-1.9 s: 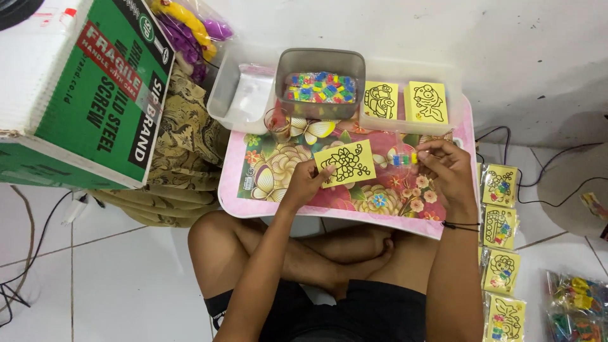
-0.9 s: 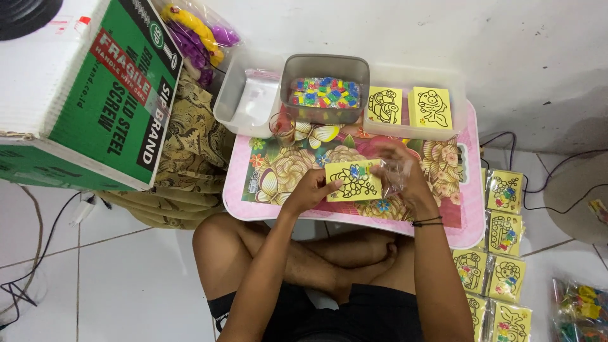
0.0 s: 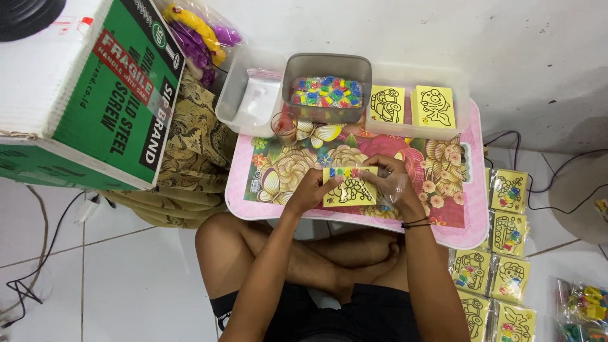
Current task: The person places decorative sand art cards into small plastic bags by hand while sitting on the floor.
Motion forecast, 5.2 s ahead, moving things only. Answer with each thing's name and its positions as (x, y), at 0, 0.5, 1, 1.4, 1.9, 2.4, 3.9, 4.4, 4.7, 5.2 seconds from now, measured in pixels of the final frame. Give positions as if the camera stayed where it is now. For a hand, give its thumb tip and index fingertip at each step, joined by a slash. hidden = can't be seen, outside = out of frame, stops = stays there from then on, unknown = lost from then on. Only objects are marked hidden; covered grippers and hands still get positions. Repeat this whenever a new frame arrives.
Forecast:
yellow grape picture card in clear plastic bag: (351, 186) (351, 185) (346, 166) (340, 177) (338, 174) (343, 169) (338, 169) (346, 166) stops
strip of colored sand packets: (345, 173) (343, 171) (331, 157) stops
thin wooden stick: hidden hidden hidden hidden hidden hidden (287, 123) (306, 112) (396, 127) (388, 163)
left hand: (340, 180)/(334, 196) (337, 175)/(331, 194) (331, 164)/(333, 179) (332, 165)/(329, 184) (332, 165)/(330, 185) (331, 165)/(331, 182) (331, 165)/(332, 180) (330, 165)/(331, 181) (329, 164)/(329, 181) (326, 162)/(331, 176)
right hand: (357, 176)/(361, 170) (357, 172)/(364, 167) (349, 119)/(348, 106) (298, 143)/(300, 135) (292, 130)/(291, 129) (300, 127)/(293, 127) (296, 118)/(293, 118) (317, 106)/(314, 103) (422, 122)/(423, 120) (397, 160)/(397, 157)

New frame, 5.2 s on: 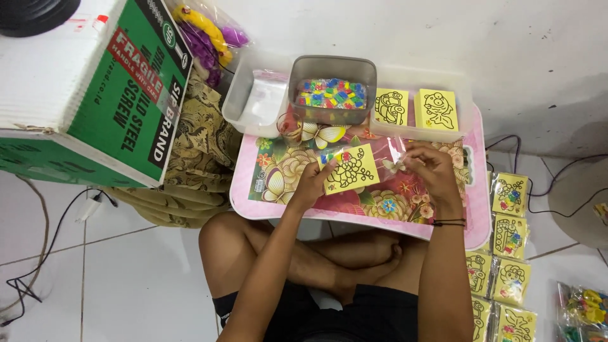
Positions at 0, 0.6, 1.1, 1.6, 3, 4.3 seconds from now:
yellow grape picture card in clear plastic bag: (351, 168) (350, 171) (351, 168) (350, 166) (375, 186) (363, 183)
strip of colored sand packets: (335, 158) (337, 159) (340, 157) (337, 155) (365, 197) (352, 193)
left hand: (333, 161)/(338, 175) (333, 163)/(335, 178) (347, 173)/(342, 176) (343, 171)/(341, 171) (346, 166)/(346, 153) (341, 158)/(343, 156)
right hand: (404, 160)/(404, 157) (380, 168)/(380, 167) (371, 170)/(375, 164) (411, 150)/(373, 150) (388, 157)/(413, 129) (380, 162)/(379, 168)

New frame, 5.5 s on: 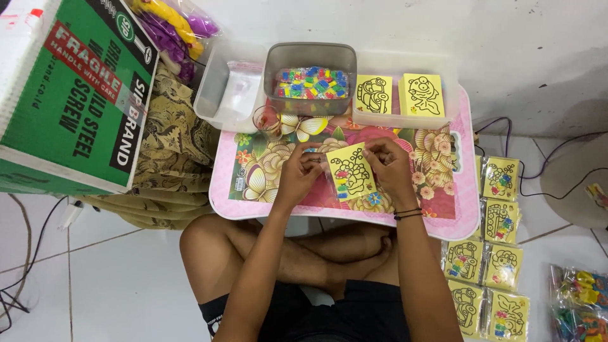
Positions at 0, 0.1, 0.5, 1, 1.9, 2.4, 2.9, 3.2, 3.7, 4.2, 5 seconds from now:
yellow grape picture card in clear plastic bag: (351, 172) (350, 171) (344, 170) (355, 162) (534, 227) (482, 214) (474, 207) (467, 207) (476, 212) stops
strip of colored sand packets: (342, 183) (341, 183) (332, 179) (343, 170) (504, 224) hidden hidden hidden hidden hidden hidden
left hand: (324, 165)/(320, 146) (325, 165)/(322, 154) (324, 165)/(326, 154) (319, 160)/(323, 149) (326, 162)/(331, 161) (330, 163)/(336, 162) (329, 165)/(334, 163) (332, 164)/(337, 163) (335, 163)/(340, 161) (335, 168)/(339, 163) (324, 166)/(323, 163)
right hand: (364, 153)/(366, 146) (364, 153)/(362, 149) (359, 162)/(357, 143) (370, 157)/(369, 144) (549, 238)/(555, 226) (495, 207)/(490, 198) (467, 212)/(473, 206) (455, 215)/(467, 211) (509, 212)/(514, 202) (497, 157)/(501, 141) (224, 125)/(225, 112)

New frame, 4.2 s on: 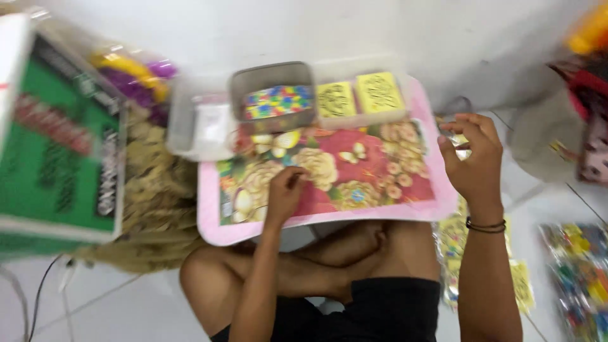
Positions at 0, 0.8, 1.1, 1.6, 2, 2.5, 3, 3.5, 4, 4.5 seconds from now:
clear plastic bag: hidden (190, 117) (197, 117) (173, 133) (259, 138) (302, 175) (303, 197) (297, 183) (303, 182) (298, 187)
left hand: (305, 179)/(308, 174) (294, 180)/(294, 176) (294, 179)/(295, 173) (292, 177)/(294, 175) (291, 177)/(294, 173) (287, 178)/(294, 170) (291, 181)/(297, 191) (294, 182)/(286, 195) (293, 178)/(293, 178) (295, 179)/(293, 181)
right hand: (443, 143)/(443, 129) (191, 157)/(190, 145) (201, 157)/(190, 146) (187, 146)/(157, 123) (274, 135)/(271, 106) (336, 173)/(347, 154) (321, 176)/(320, 152) (312, 163)/(318, 128) (315, 162)/(320, 129) (305, 179)/(301, 161)

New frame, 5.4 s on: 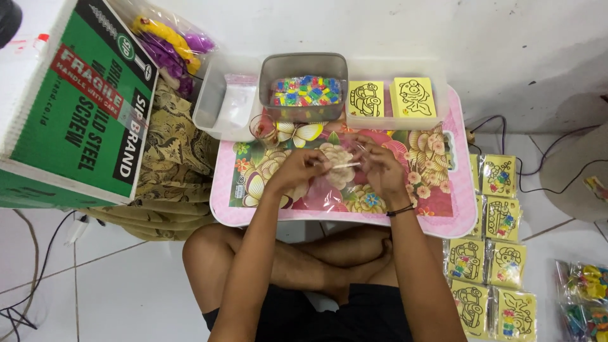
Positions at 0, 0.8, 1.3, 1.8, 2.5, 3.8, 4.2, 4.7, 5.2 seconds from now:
clear plastic bag: (334, 178) (330, 172) (335, 168) (337, 167) (337, 167) (337, 163) (338, 159) stops
left hand: (326, 170)/(328, 169) (320, 166)/(320, 172) (323, 167)/(319, 172) (321, 165)/(321, 174) (325, 169)/(321, 172) (319, 161)/(317, 175) stops
right hand: (370, 155)/(355, 161) (354, 145)/(350, 150) (372, 145)/(360, 145) (369, 149)/(360, 163) (377, 141)/(351, 133) (402, 111)/(404, 98) (384, 104)/(390, 108) (378, 101)/(390, 95) (371, 103)/(383, 97)

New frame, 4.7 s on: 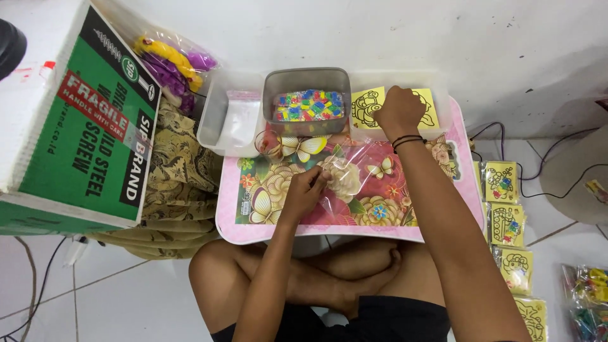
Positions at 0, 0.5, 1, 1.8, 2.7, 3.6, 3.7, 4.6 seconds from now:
clear plastic bag: (345, 172) (344, 172) (345, 175) (349, 181) (347, 182) (342, 188) stops
yellow car picture card: (367, 107) (364, 108) (400, 117) (411, 156) (393, 164) (380, 179) (378, 178) (363, 185)
left hand: (329, 173)/(327, 187) (326, 175)/(326, 189) (323, 175)/(324, 190) (330, 182)/(331, 190) (332, 182)/(330, 188) (335, 189)/(332, 181) (335, 189)/(332, 181) (333, 183)/(330, 172)
right hand: (381, 114)/(393, 108) (374, 116)/(386, 109) (400, 131)/(449, 97) (414, 161)/(444, 157) (407, 167)/(423, 145) (386, 166)/(400, 154) (386, 167)/(398, 154) (376, 176)/(389, 155)

